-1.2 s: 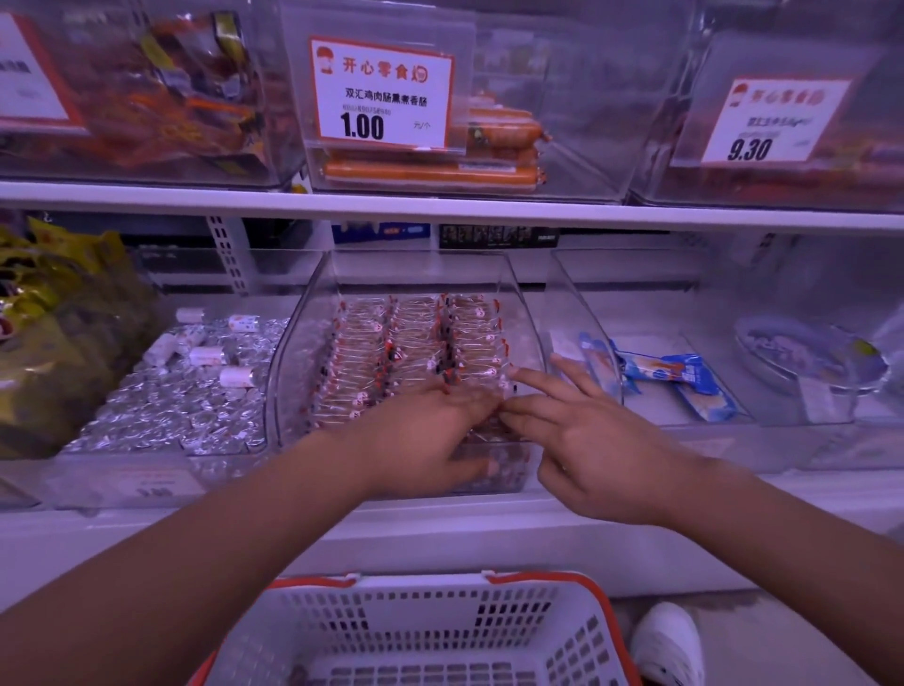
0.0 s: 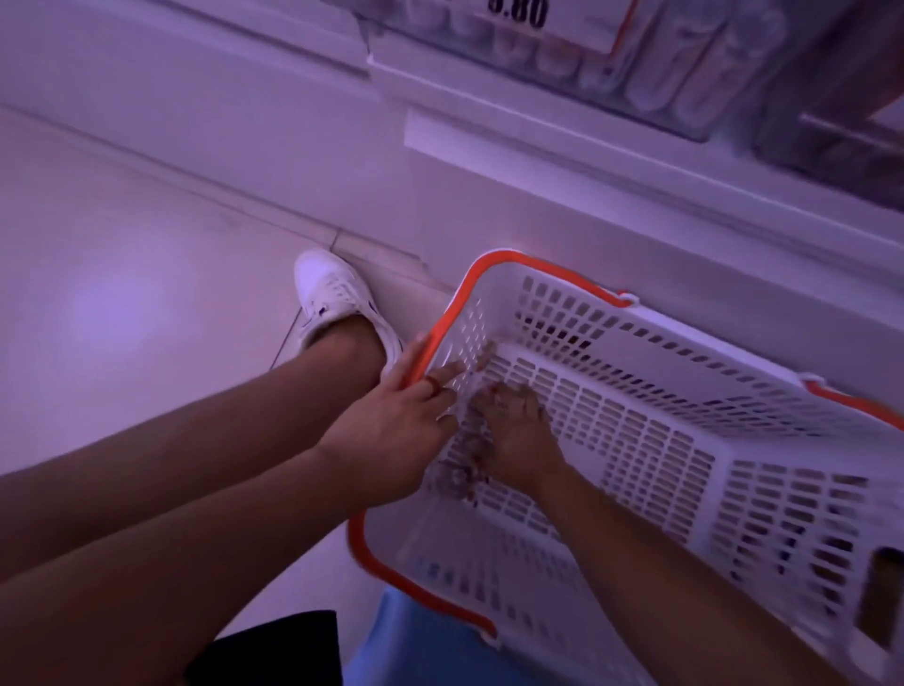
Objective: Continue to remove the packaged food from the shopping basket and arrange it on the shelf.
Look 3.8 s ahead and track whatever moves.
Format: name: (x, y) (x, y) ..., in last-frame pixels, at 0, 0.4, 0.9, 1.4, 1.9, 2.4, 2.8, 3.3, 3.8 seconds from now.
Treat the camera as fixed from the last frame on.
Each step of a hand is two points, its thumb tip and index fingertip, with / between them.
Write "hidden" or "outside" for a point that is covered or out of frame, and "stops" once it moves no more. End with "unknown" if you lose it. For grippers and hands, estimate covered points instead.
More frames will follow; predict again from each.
bunch of clear-wrapped snack packets with red ends: (463, 450) (478, 452) (449, 476) (452, 508) (441, 510) (517, 467) outside hidden outside
single clear-wrapped snack packet: (484, 355) (484, 355) (484, 355) (499, 363) (512, 372) (525, 379) (881, 389) hidden hidden
left hand: (420, 442)/(436, 426) (434, 435)/(446, 428) (436, 437)/(447, 432) (509, 381)/(507, 358) (483, 390)/(475, 381) (522, 354)/(518, 373) (846, 293)/(871, 349) unknown
right hand: (478, 442)/(485, 394) (515, 431)/(516, 406) (447, 481)/(451, 471) (451, 506)/(453, 485) (442, 511)/(439, 489) (518, 487)/(510, 480) outside unknown

